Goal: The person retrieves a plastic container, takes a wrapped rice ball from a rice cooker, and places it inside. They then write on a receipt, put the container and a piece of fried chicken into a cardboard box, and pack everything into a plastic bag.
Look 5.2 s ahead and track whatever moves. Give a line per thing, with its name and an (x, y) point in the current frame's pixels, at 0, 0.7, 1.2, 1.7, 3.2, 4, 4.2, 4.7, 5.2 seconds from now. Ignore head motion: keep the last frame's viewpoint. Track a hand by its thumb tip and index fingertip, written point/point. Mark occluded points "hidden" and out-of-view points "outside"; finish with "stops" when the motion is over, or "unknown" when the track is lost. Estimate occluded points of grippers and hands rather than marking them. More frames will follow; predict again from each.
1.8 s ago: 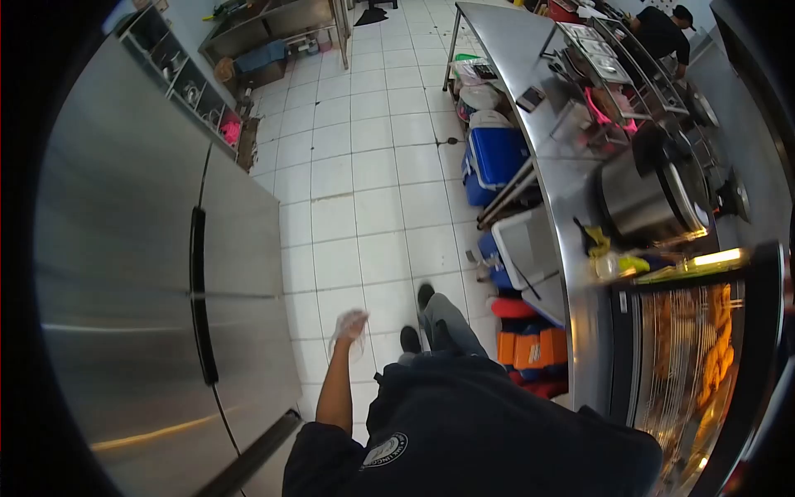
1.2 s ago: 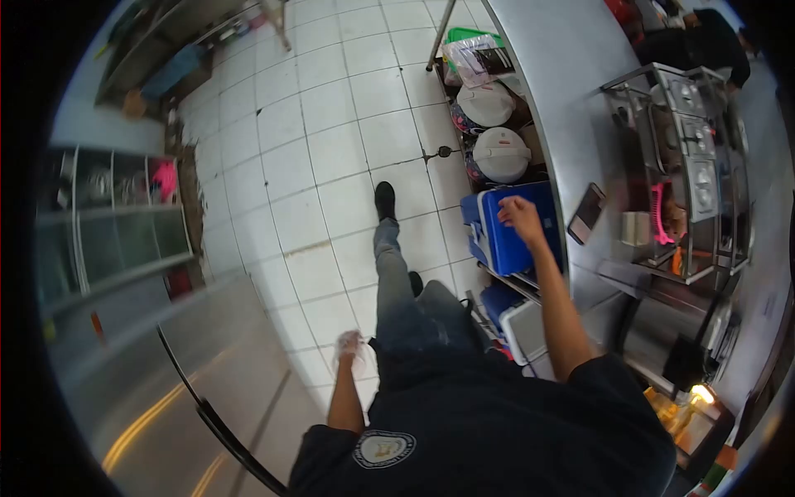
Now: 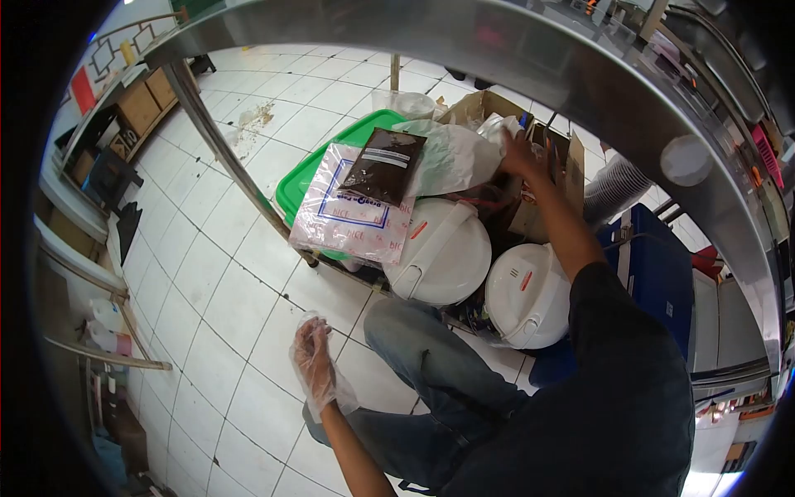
clear plastic clamshell container: hidden (395, 245) (361, 336) (343, 305) (445, 230) (380, 227) (526, 319) (712, 428) hidden
left hand: (319, 327)/(315, 319) (441, 255)/(416, 215) (384, 356)/(354, 277) (409, 329)/(346, 272) (407, 278)/(387, 259) (355, 302)/(338, 291) (432, 212)/(416, 197) (477, 376)/(460, 341) unknown
right hand: (500, 161)/(508, 121) (433, 288)/(423, 208) (451, 374)/(371, 316) (401, 348)/(368, 322) (546, 205)/(530, 203) (585, 220)/(583, 209) (574, 299)/(576, 287) (730, 404)/(712, 388) unknown

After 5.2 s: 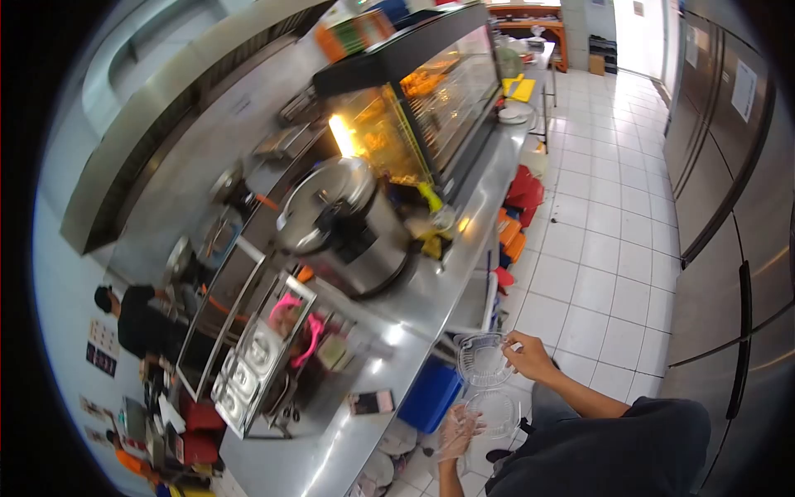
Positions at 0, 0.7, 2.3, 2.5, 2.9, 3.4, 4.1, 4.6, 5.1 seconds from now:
clear plastic clamshell container: (487, 383) (595, 134) (589, 187) (632, 227) (489, 200) (322, 172) (261, 115) (275, 141) (368, 163)
wrapped white rice ball: hidden hidden hidden hidden hidden hidden (330, 225) (319, 205) (436, 132)
steel rice cooker lid: (324, 204) (324, 204) (324, 204) (324, 204) (324, 204) (324, 204) (289, 151) (288, 153) (331, 188)
left hand: (477, 415)/(467, 406) (567, 133)/(563, 134) (590, 184)/(592, 192) (632, 227)/(629, 234) (470, 201)/(464, 205) (301, 158)/(313, 167) (261, 131)/(269, 136) (249, 123)/(259, 121) (359, 153)/(354, 161)
right hand: (505, 349)/(504, 345) (620, 131)/(622, 137) (555, 98)/(557, 104) (533, 122)/(533, 129) (514, 177)/(515, 187) (448, 198)/(450, 207) (340, 220)/(328, 222) (333, 206)/(313, 202) (440, 121)/(425, 133)

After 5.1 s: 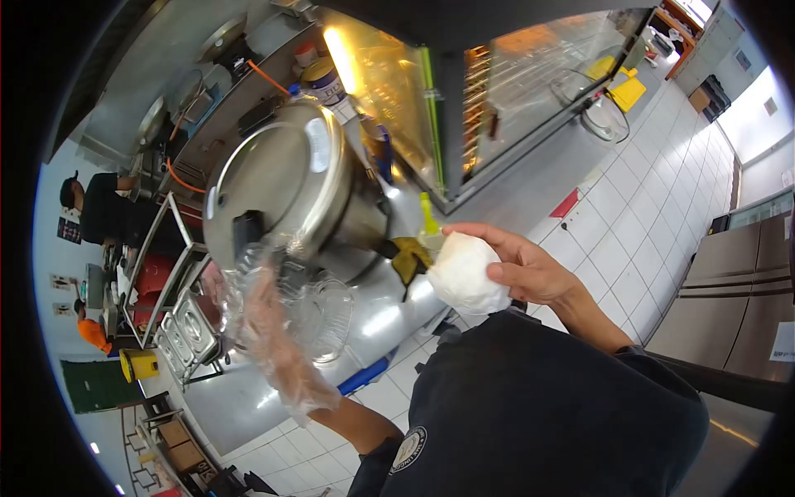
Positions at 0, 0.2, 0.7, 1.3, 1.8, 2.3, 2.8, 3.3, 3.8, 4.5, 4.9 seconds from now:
clear plastic clamshell container: (298, 311) (517, 247) (655, 205) (705, 159) (712, 130) (669, 76) (652, 71) (651, 67) (650, 67) (644, 64) (649, 55)
wrapped white rice ball: (467, 273) (570, 248) (666, 224) (708, 172) (712, 131) (668, 75) (651, 70) (651, 66) (649, 66) (644, 63) (649, 54)
left hand: (279, 300)/(279, 265) (519, 234)/(516, 216) (661, 189)/(666, 196) (714, 158)/(709, 161) (709, 115)/(711, 120) (674, 70)/(664, 66) (656, 73)/(651, 78) (656, 69)/(656, 71) (655, 72)/(654, 74) (649, 65)/(648, 67) (663, 56)/(658, 58)
right hand: (487, 270)/(450, 233) (599, 264)/(578, 208) (674, 222)/(677, 214) (716, 148)/(716, 147) (722, 133)/(717, 121) (682, 80)/(678, 80) (663, 70)/(663, 72) (660, 68)/(661, 69) (658, 64)/(660, 66) (659, 58)/(659, 61) (648, 44)/(647, 43)

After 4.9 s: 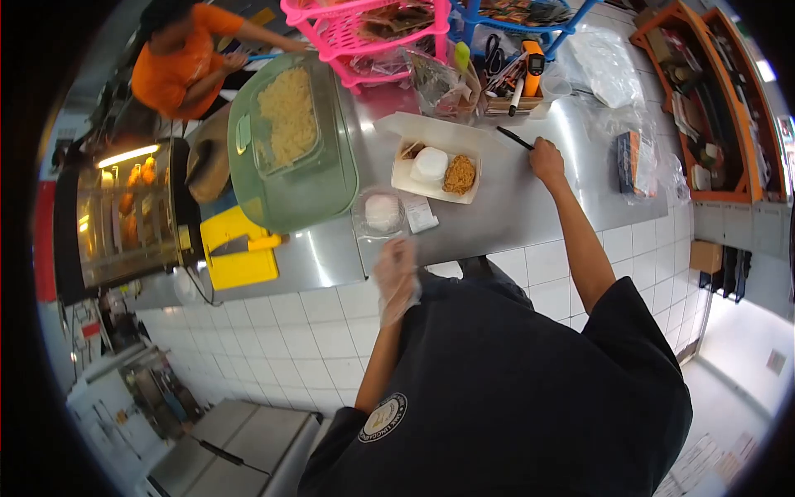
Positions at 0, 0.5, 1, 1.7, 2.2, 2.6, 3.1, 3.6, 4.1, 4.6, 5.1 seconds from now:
black pen: (517, 139) (474, 215) (480, 210) (541, 168) (564, 203) (559, 199) (556, 213) (557, 218) (556, 222) stops
white paper receipt: (420, 214) (424, 212) (464, 222) (529, 205) stops
left hand: (409, 243)/(387, 237) (437, 220)/(418, 226) (476, 236)/(458, 222) (533, 215)/(525, 177) (527, 225)/(523, 175) (526, 227)/(523, 174) stops
right hand: (533, 153)/(540, 148) (478, 220)/(482, 224) (468, 219)/(473, 218) (535, 177)/(546, 179) (540, 192)/(537, 192) (532, 194)/(533, 194) (532, 202)/(535, 201) (533, 205)/(534, 206) (533, 207)/(535, 207) stops

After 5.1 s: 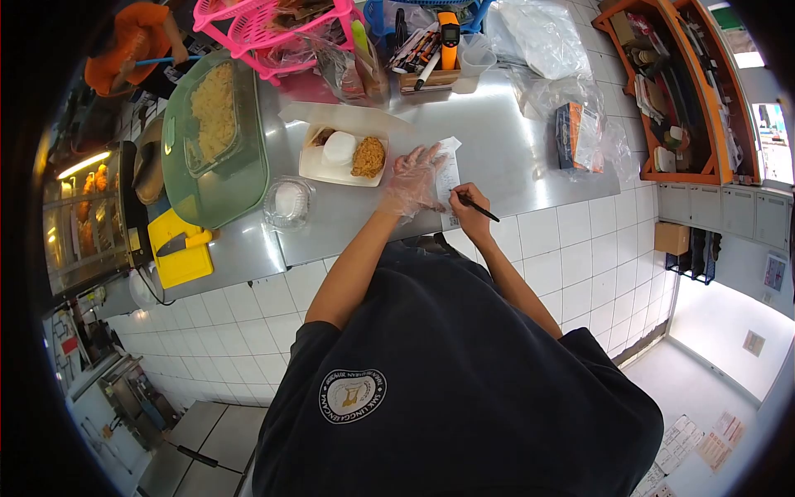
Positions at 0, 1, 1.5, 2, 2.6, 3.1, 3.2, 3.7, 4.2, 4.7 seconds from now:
black pen: (477, 207) (479, 220) (458, 221) (417, 154) (391, 166) (397, 175) (402, 174) (450, 122) stops
white paper receipt: (447, 183) (448, 183) (446, 179) (422, 125) (392, 147) (398, 129) stops
left hand: (440, 212)/(442, 156) (438, 215)/(442, 156) (436, 212)/(439, 155) (428, 214)/(416, 187) (341, 189)/(339, 179) (365, 175)/(370, 172) (369, 179)/(373, 175) (325, 147)/(314, 125) (322, 140)/(311, 142) (308, 141)/(311, 147)
right hand: (452, 192)/(454, 193) (452, 205)/(455, 206) (455, 200)/(451, 189) (415, 142)/(416, 125) (384, 154)/(397, 133) (381, 175)/(400, 138) (394, 166)/(410, 136) (389, 104)/(394, 94) (373, 127)/(393, 130) (378, 118)/(385, 134)

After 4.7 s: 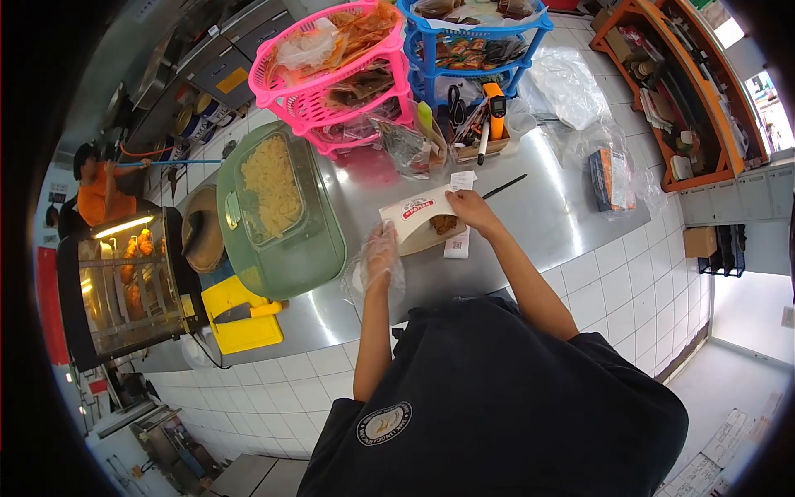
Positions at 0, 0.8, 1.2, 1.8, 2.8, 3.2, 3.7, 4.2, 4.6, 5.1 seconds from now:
clear plastic bag: hidden hidden hidden hidden (551, 82) (579, 77) (599, 92) (651, 118) (614, 209) (475, 360)
left hand: (391, 220)/(389, 224) (395, 214)/(380, 203) (413, 246)/(412, 209) (413, 242)/(413, 211) (608, 107)/(592, 99) (583, 80)/(570, 82) (580, 61)/(584, 65) (602, 83)/(601, 80) (611, 199)/(597, 181) (437, 342)/(409, 338)
right hand: (448, 193)/(452, 205) (437, 195)/(439, 186) (435, 234)/(420, 213) (448, 231)/(440, 220) (563, 87)/(562, 82) (587, 72)/(583, 69) (639, 83)/(642, 91) (714, 109)/(705, 103) (650, 164)/(642, 139) (524, 330)/(519, 323)

